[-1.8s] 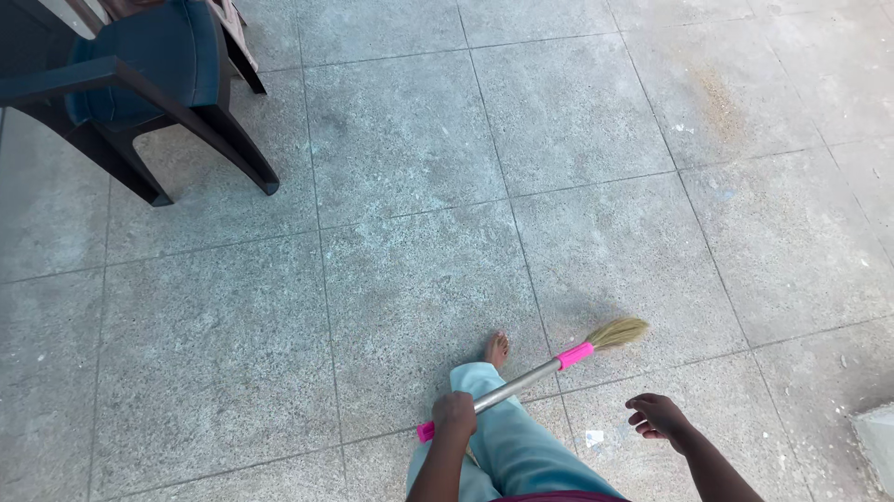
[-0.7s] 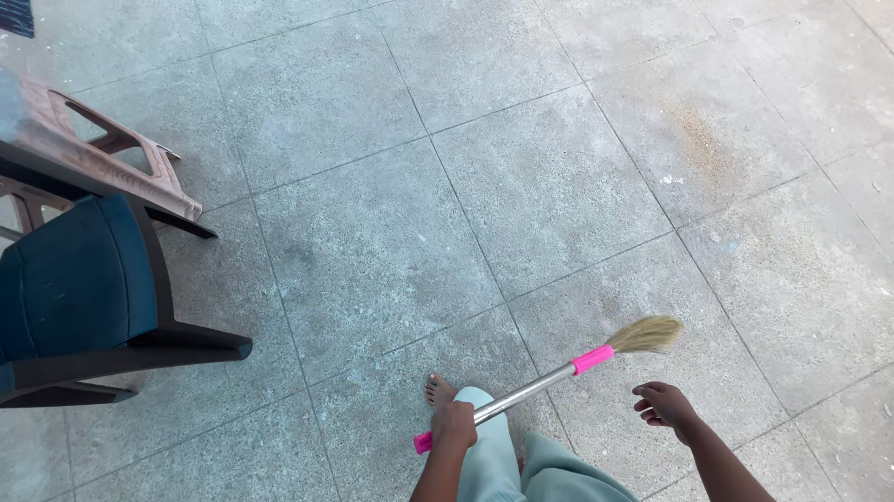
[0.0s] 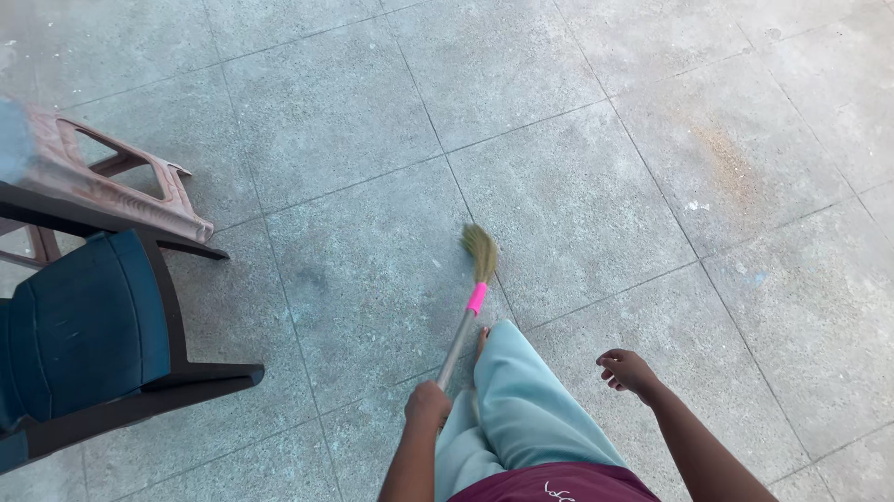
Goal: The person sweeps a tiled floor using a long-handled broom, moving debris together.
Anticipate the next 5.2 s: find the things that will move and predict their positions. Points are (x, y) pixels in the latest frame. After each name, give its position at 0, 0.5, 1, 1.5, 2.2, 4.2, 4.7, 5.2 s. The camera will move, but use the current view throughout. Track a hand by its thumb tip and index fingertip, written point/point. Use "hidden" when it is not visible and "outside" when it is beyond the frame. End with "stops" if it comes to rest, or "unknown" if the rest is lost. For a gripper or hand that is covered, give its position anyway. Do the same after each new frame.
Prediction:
grass broom with pink and steel handle: (462, 332) (434, 300) (410, 267) (376, 212) (293, 204) hidden (206, 152) (153, 139)
left hand: (443, 405)/(439, 403) (401, 383)/(397, 377) (412, 326)/(410, 325) (348, 266)/(346, 263) (303, 252)/(306, 257) unknown
right hand: (603, 367)/(598, 370) (562, 277)/(557, 281) (537, 267)/(534, 272) (487, 228)/(483, 233) (436, 162)/(434, 171) (288, 140)/(290, 144) (290, 140)/(293, 145) (312, 147)/(314, 153)

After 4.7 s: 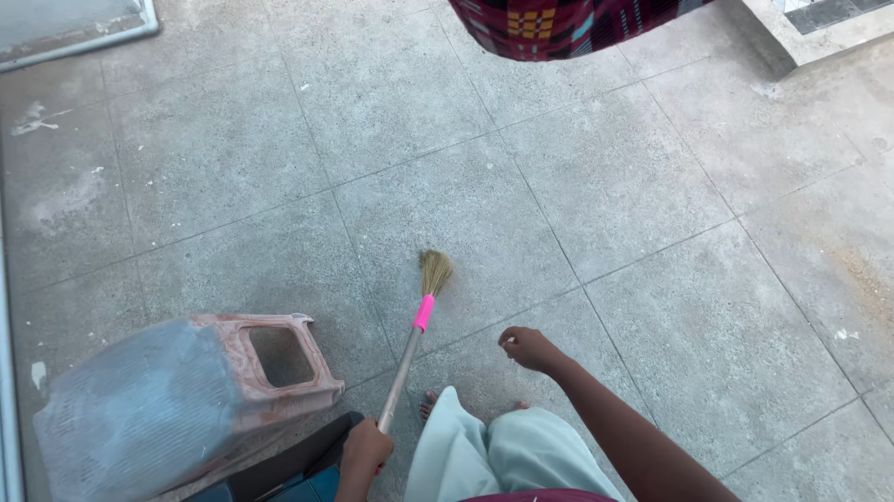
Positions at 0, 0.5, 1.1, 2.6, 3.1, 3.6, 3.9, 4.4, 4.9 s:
grass broom with pink and steel handle: (408, 357) (354, 350) (490, 358) (385, 323) (364, 319) (270, 324) (411, 318) (316, 302) (441, 290)
left hand: (384, 444)/(379, 429) (361, 442)/(351, 440) (452, 433)/(447, 411) (411, 360)/(411, 364) (370, 369)/(370, 375) (295, 377)/(294, 386) (394, 380)/(384, 370) (299, 404)/(294, 387) (419, 350)/(415, 353)
right hand: (506, 342)/(502, 342) (529, 348)/(523, 348) (513, 330)/(510, 333) (450, 271)/(447, 276) (439, 285)/(438, 289) (460, 287)/(458, 290) (480, 304)/(477, 307) (528, 349)/(523, 351) (556, 364)/(550, 367)

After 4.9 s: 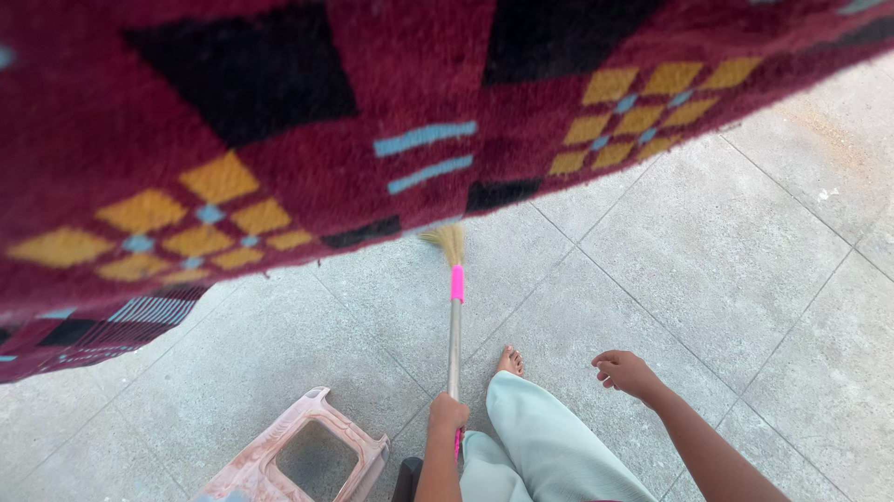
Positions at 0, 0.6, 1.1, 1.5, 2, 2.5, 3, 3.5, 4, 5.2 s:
grass broom with pink and steel handle: (455, 328) (383, 415) (555, 286) (401, 259) (570, 308) (437, 313) (665, 418) (543, 386) (595, 389) (594, 289)
left hand: (460, 402)/(457, 403) (392, 386)/(385, 390) (503, 345)/(500, 342) (409, 340)/(406, 343) (518, 366)/(511, 361) (424, 392)/(420, 392) (600, 492)/(593, 474) (531, 476)/(527, 474) (523, 478)/(518, 455) (582, 371)/(572, 366)
right hand: (600, 364)/(594, 365) (641, 372)/(630, 373) (661, 394)/(650, 393) (633, 429)/(624, 427) (624, 455)/(615, 452) outside outside outside outside (588, 376)/(573, 367)

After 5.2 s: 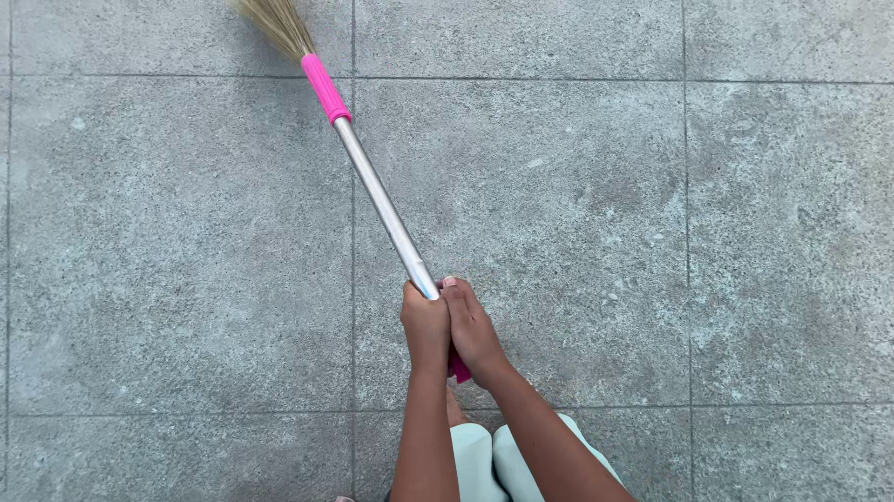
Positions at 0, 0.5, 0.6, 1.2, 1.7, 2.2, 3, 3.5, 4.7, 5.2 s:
grass broom with pink and steel handle: (366, 170) (511, 225) (484, 217) (501, 241) (459, 218) (546, 251) (394, 264) (564, 262) (550, 260) (407, 296)
left hand: (447, 282)/(436, 284) (517, 314)/(507, 314) (498, 307)/(490, 309) (522, 328)/(507, 323) (518, 320)/(500, 319) (545, 342)/(531, 333) (470, 332)/(449, 336) (546, 328)/(544, 321) (531, 349)/(539, 334) (489, 350)/(475, 353)
right hand: (451, 284)/(434, 286) (524, 323)/(513, 311) (501, 316)/(494, 303) (532, 338)/(511, 329) (527, 328)/(502, 320) (552, 354)/(533, 340) (472, 336)/(453, 338) (560, 319)/(534, 321) (541, 332)/(529, 339) (466, 359)/(468, 367)

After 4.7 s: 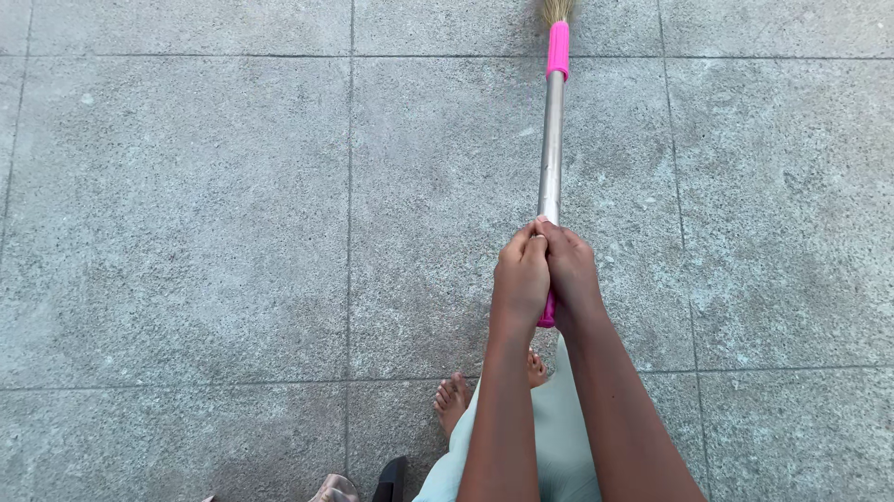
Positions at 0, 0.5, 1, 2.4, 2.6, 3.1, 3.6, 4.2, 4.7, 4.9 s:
grass broom with pink and steel handle: (553, 132) (392, 188) (569, 140) (584, 82) (560, 44) (378, 128) (559, 129) (392, 70) (476, 135) (544, 115)
left hand: (534, 235)/(543, 229) (485, 240)/(470, 259) (560, 242)/(538, 249) (562, 203)/(548, 207) (565, 204)/(537, 199) (481, 203)/(459, 213) (569, 231)/(549, 220) (497, 217)/(457, 208) (522, 223)/(504, 229) (562, 217)/(542, 215)
right hand: (544, 221)/(530, 234) (460, 264)/(463, 277) (537, 234)/(531, 237) (526, 195)/(547, 163) (525, 213)/(549, 162) (467, 214)/(457, 196) (542, 226)/(548, 196) (478, 230)/(475, 196) (508, 231)/(496, 236) (555, 215)/(534, 222)

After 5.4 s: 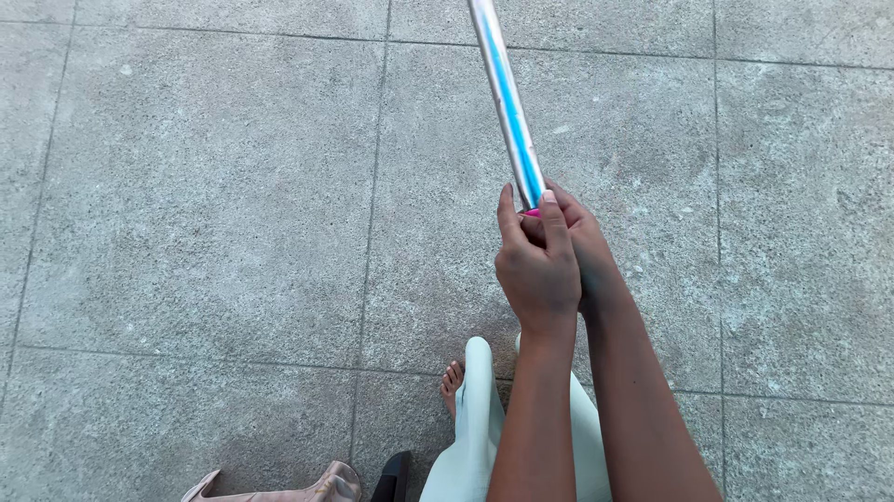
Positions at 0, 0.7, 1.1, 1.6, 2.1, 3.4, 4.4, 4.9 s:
grass broom with pink and steel handle: (497, 63) (592, 101) (497, 70) (410, 138) (661, 67) (693, 121) (516, 79) (702, 254)
left hand: (548, 199)/(507, 190) (580, 200)/(566, 205) (537, 202)/(510, 183) (524, 239)/(513, 238) (629, 235)/(604, 201) (627, 260)/(601, 226) (529, 230)/(492, 194) (585, 305)/(595, 276)
right hand: (530, 215)/(533, 180) (566, 210)/(559, 212) (515, 215)/(526, 169) (507, 257)/(501, 236) (601, 230)/(602, 216) (609, 258)/(593, 254) (500, 231)/(491, 225) (585, 285)/(565, 272)

